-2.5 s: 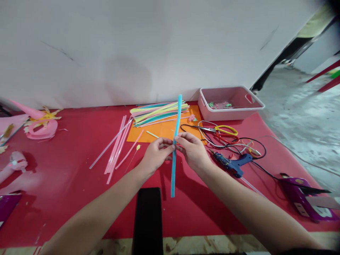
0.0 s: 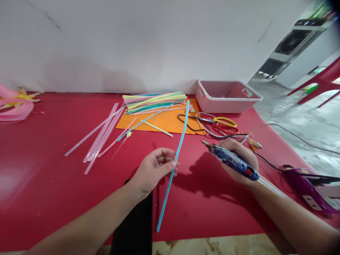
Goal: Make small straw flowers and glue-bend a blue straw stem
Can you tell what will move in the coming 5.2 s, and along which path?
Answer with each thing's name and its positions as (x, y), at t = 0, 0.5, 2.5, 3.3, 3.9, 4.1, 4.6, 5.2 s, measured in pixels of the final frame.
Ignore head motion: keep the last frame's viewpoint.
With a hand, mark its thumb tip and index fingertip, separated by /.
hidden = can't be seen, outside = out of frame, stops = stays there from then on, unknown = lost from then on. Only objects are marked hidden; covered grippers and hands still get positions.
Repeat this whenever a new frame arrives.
blue straw: (175, 163) (178, 178) (178, 196) (182, 198) (184, 199) (183, 199) (183, 200) (180, 197)
blue hot glue gun: (234, 161) hidden (238, 173) (229, 186) (232, 188) (230, 188) (229, 188) (211, 128)
left hand: (179, 163)/(173, 156) (183, 174)/(190, 170) (186, 179)/(188, 158) (189, 188)/(190, 157) (189, 189)/(188, 156) (190, 189)/(188, 156) (190, 188)/(187, 155) (183, 174)/(176, 147)

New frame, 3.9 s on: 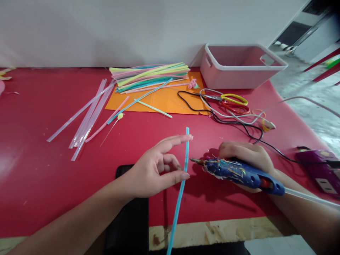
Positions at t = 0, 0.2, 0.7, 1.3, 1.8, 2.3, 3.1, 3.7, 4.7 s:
blue hot glue gun: (240, 174) (237, 174) (236, 174) (217, 106) (201, 95) (196, 91) (242, 164) (227, 170) (228, 168)
left hand: (189, 176)/(188, 139) (189, 176)/(188, 138) (189, 175)/(188, 137) (182, 159)/(175, 129) (182, 160)/(174, 128) (182, 159)/(174, 128) (185, 170)/(185, 134) (187, 173)/(189, 134) (187, 175)/(188, 135)
right hand: (226, 174)/(218, 165) (226, 173)/(219, 164) (225, 175)/(218, 166) (218, 117)/(217, 116) (204, 104)/(211, 106) (209, 98)/(217, 96) (221, 164)/(219, 160) (222, 175)/(210, 164) (220, 171)/(211, 164)

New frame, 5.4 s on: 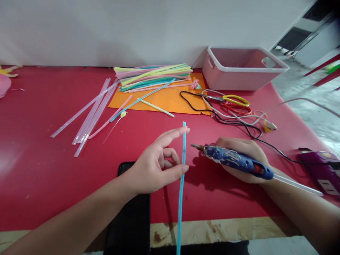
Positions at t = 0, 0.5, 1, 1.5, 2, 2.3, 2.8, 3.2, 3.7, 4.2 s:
blue straw: (182, 184) (179, 178) (178, 177) (180, 174) (194, 157) (190, 161) (188, 160) (187, 161) (187, 161) (184, 165)
blue hot glue gun: (236, 161) (198, 122) (196, 125) (211, 117) (223, 102) (210, 109) (198, 123) (195, 124) (201, 125) (246, 107)
left hand: (189, 167)/(185, 129) (180, 148)/(171, 115) (177, 145)/(167, 116) (173, 133)/(166, 119) (176, 113)/(170, 108) (176, 113)/(170, 107) (177, 115)/(171, 106) (176, 115)/(171, 106) (177, 115)/(171, 106) (179, 121)/(176, 114)
right hand: (218, 161)/(217, 158) (208, 128)/(205, 122) (210, 129)/(204, 125) (219, 126)/(214, 123) (224, 124)/(214, 118) (215, 123)/(209, 120) (209, 125)/(205, 123) (208, 123)/(202, 120) (216, 125)/(209, 122) (243, 123)/(236, 117)

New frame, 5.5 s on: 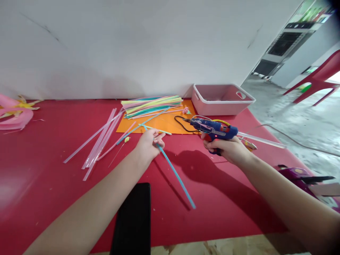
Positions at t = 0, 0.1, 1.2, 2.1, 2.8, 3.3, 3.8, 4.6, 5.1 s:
blue straw: (168, 159) (169, 155) (164, 157) (164, 157) (163, 157) (163, 157) (163, 158) (162, 159) (160, 189)
blue hot glue gun: (214, 128) (209, 127) (183, 142) (181, 142) (182, 142) (183, 142) (187, 142) (207, 132) (234, 137)
left hand: (158, 131)/(160, 129) (160, 126)/(163, 126) (165, 127)/(167, 126) (165, 128)/(166, 127) (164, 127)/(165, 127) (165, 127)/(166, 127) (164, 127)/(167, 125) (163, 126)/(166, 127) (169, 151)/(170, 162)
right hand: (207, 145)/(203, 139) (203, 142)/(199, 138) (194, 142)/(190, 141) (192, 142)/(190, 143) (193, 146)/(192, 146) (191, 148)/(190, 144) (195, 147)/(192, 144) (204, 143)/(201, 139) (238, 164)/(221, 154)

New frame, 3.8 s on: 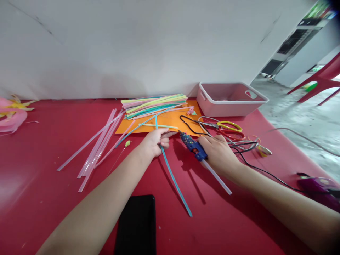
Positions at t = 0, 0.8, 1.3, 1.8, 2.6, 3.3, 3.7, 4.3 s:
blue straw: (167, 164) (166, 165) (168, 207) (181, 216) (186, 221) (193, 236) (181, 220) (176, 214)
blue hot glue gun: (193, 147) (217, 136) (258, 146) (258, 183) (258, 177) (259, 171) (252, 187) (242, 210)
left hand: (168, 130)/(172, 128) (167, 128)/(170, 130) (176, 159)/(180, 174) (190, 185)/(187, 186) (197, 196)/(193, 177) (208, 210)/(204, 201) (195, 191)/(192, 190) (191, 190)/(190, 188)
right hand: (202, 152)/(200, 149) (215, 149)/(211, 144) (265, 180)/(241, 165) (231, 187)/(232, 182) unknown

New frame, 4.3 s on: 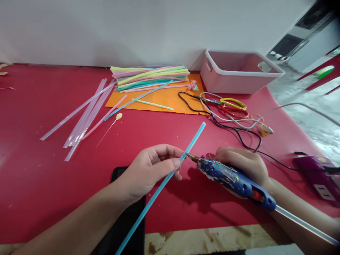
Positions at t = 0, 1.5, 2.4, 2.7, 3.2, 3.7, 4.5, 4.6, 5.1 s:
blue hot glue gun: (234, 181) (237, 179) (232, 179) (235, 178) (233, 174) (232, 179) (229, 180) (230, 180) (232, 177)
left hand: (182, 160)/(182, 159) (180, 161)/(184, 155) (179, 162)/(187, 150) stops
right hand: (217, 172)/(215, 169) (215, 168)/(216, 168) (216, 167)/(217, 168) (215, 165)/(217, 165) (215, 165)/(218, 164) (218, 167)/(216, 168) (215, 170)/(212, 168) (215, 169)/(212, 168) (217, 165)/(216, 166)

